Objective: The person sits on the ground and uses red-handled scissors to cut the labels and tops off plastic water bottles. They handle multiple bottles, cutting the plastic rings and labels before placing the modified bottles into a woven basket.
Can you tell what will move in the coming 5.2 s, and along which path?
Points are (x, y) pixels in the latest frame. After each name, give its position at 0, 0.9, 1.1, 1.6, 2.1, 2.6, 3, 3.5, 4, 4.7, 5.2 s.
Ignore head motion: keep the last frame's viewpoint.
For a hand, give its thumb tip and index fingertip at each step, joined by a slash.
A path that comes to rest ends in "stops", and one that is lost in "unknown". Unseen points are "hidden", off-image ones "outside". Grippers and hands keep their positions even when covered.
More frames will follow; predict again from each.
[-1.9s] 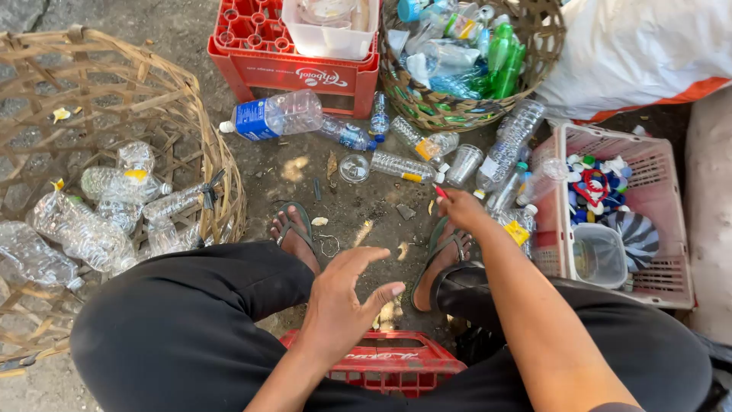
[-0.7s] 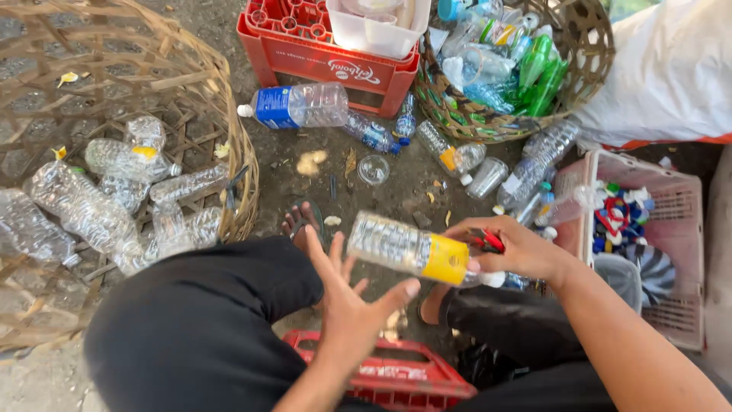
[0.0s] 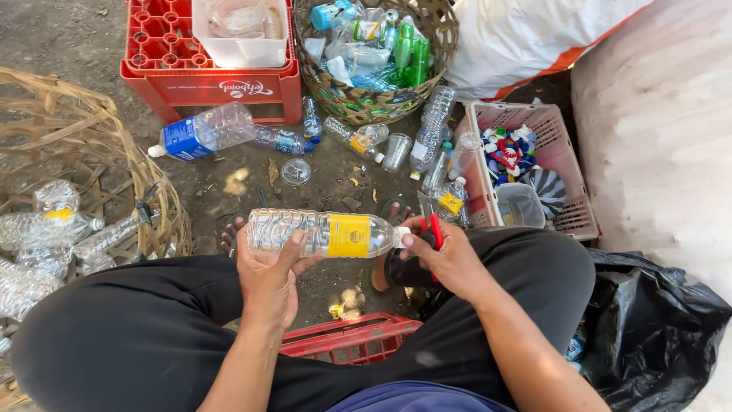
clear plastic bottle with yellow label: (323, 235) (341, 246) (337, 245) (329, 230) (365, 220) (355, 235) (341, 231) (343, 238) (329, 239) (324, 247) (323, 248)
red-handled scissors: (433, 232) (441, 242) (436, 255) (539, 164) (459, 189) (432, 203) (409, 215) (406, 211) (384, 237) (372, 242) (377, 233)
white bottle cap: (401, 237) (416, 246) (414, 245) (524, 152) hidden hidden hidden hidden hidden hidden hidden
left hand: (304, 231)/(270, 217) (315, 240)/(293, 232) (303, 229)/(287, 230) (285, 229)/(285, 224) (341, 249)/(313, 227) (353, 261)/(322, 220) (339, 243)/(321, 223) (353, 261)/(319, 224) (352, 260)/(329, 216) (351, 259)/(333, 221) (346, 257)/(319, 217)
right hand: (406, 239)/(405, 231) (417, 239)/(411, 239) (407, 251)/(410, 235) (530, 166)/(537, 145) (436, 182)/(427, 164) (389, 220)/(399, 187) (355, 235)/(377, 202) (360, 235)/(377, 198) (339, 245)/(345, 222) (339, 240)/(341, 234) (341, 245)/(342, 230)

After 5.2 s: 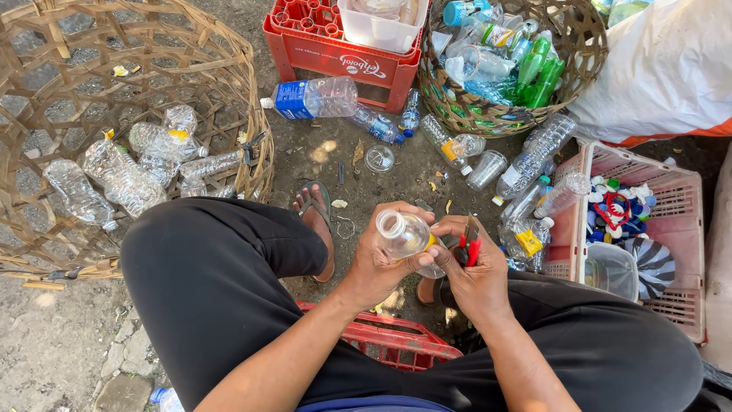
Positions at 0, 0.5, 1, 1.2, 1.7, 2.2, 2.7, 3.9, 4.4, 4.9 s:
clear plastic bottle with yellow label: (412, 241) (412, 246) (413, 249) (416, 248) (416, 249) (420, 250) (416, 251) (418, 254) stops
red-handled scissors: (469, 245) (459, 244) (474, 252) (473, 253) (481, 260) (480, 256) (476, 259) (480, 265) (502, 258) (475, 265)
left hand: (430, 258)/(415, 211) (432, 266)/(420, 228) (438, 268)/(425, 230) (441, 269)/(427, 232) (443, 270)/(427, 231) (445, 271)/(430, 232) (439, 267)/(424, 229) (438, 276)/(428, 230) stops
right hand: (427, 245)/(433, 231) (431, 252)/(437, 250) (437, 249)/(440, 237) (436, 250)/(441, 247) (439, 252)/(455, 247) (443, 251)/(456, 242) (441, 250)/(453, 228) (442, 259)/(464, 215) (453, 259)/(485, 216) (446, 266)/(475, 207)

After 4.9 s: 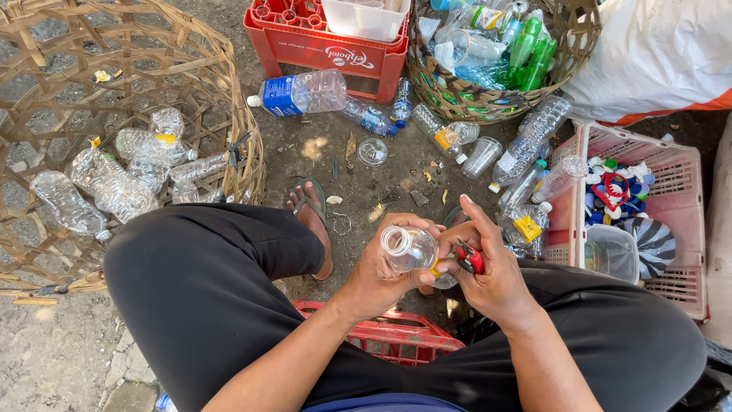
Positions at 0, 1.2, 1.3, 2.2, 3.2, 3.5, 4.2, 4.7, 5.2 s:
red-handled scissors: (469, 257) (477, 257) (477, 256) (484, 261) (482, 265) (479, 268) (498, 272) (477, 278) (475, 275)
left hand: (433, 272)/(422, 226) (436, 273)/(426, 225) (435, 272)/(425, 225) (437, 274)/(427, 225) (442, 273)/(430, 227) (442, 275)/(430, 229) (447, 279)/(434, 228) stops
right hand: (441, 260)/(466, 199) (440, 262)/(481, 186) (441, 263)/(482, 186) (442, 263)/(494, 195) (453, 257)/(492, 190) (452, 258)/(491, 193) (454, 257)/(516, 197) (457, 263)/(495, 206) (449, 269)/(488, 222)

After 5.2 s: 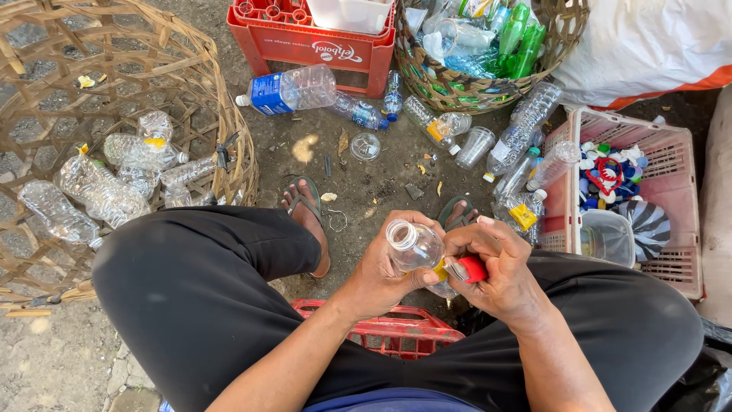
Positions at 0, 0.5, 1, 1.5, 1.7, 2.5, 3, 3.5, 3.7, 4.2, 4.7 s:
red-handled scissors: (468, 269) (495, 266) (477, 268) (470, 273) (474, 272) (469, 267) (478, 271) (486, 270) (479, 273) (482, 281) (494, 266)
left hand: (439, 276)/(427, 224) (438, 273)/(425, 221) (440, 275)/(427, 223) (440, 276)/(428, 224) (442, 287)/(427, 225) (439, 278)/(420, 225) (441, 282)/(419, 225) (443, 290)/(419, 234) (447, 290)/(421, 238) (442, 280)/(412, 230) (445, 295)/(413, 246)
right hand: (442, 264)/(479, 215) (447, 254)/(513, 198) (450, 257)/(498, 192) (453, 257)/(468, 200) (449, 255)/(453, 228) (441, 242)/(442, 255) (436, 245)/(439, 248) (441, 252)/(439, 254) (443, 247)/(442, 258) (434, 246)/(440, 248) (446, 250)/(453, 232)

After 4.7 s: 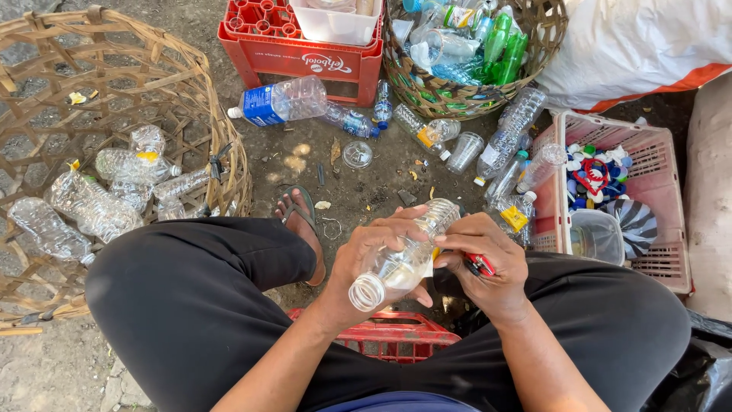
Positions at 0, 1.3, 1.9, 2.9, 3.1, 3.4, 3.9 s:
red-handled scissors: (479, 264) (480, 267) (472, 276) (479, 269) (475, 269) (474, 248) (475, 243)
left hand: (434, 295)/(400, 248) (435, 296)/(402, 253) (429, 286)/(391, 244) (436, 283)/(391, 231) (433, 275)/(388, 225) (434, 289)/(399, 209) (424, 267)/(404, 219)
right hand: (433, 251)/(438, 233) (437, 249)/(439, 238) (434, 242)/(435, 254) (434, 239)/(435, 251) (435, 237)/(436, 252) (426, 235)/(436, 220) (431, 233)/(431, 238)

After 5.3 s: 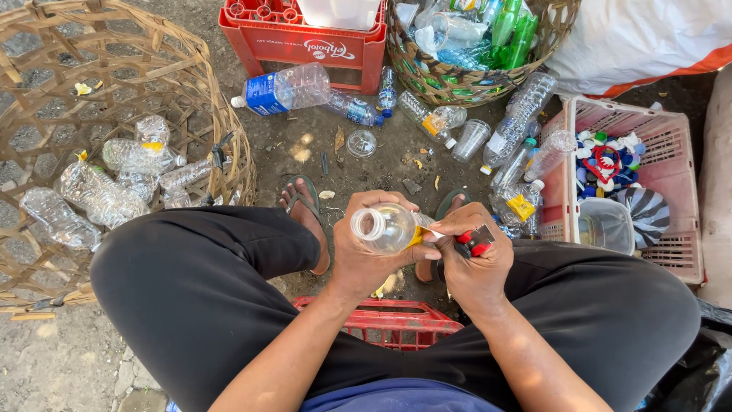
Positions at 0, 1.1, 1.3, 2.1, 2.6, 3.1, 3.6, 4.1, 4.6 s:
clear plastic bottle with yellow label: (391, 228) (389, 223) (394, 225) (394, 234) (397, 264) (395, 274) stops
red-handled scissors: (475, 241) (468, 239) (473, 231) (488, 233) (480, 242) (464, 250) (470, 253) stops
left hand: (433, 252)/(396, 203) (417, 253)/(387, 183) (418, 258)/(390, 181) (397, 219)/(392, 191) (398, 216)/(417, 202) (407, 225)/(420, 217) (408, 225)/(422, 218) (411, 225)/(428, 220) (406, 224)/(420, 213)
right hand: (428, 226)/(434, 229) (419, 228)/(470, 169) (423, 229)/(472, 169) (442, 228)/(476, 175) (433, 232)/(436, 219) (431, 241)/(430, 237) (433, 231)/(432, 237) (436, 237)/(438, 244) (430, 233)/(430, 242)

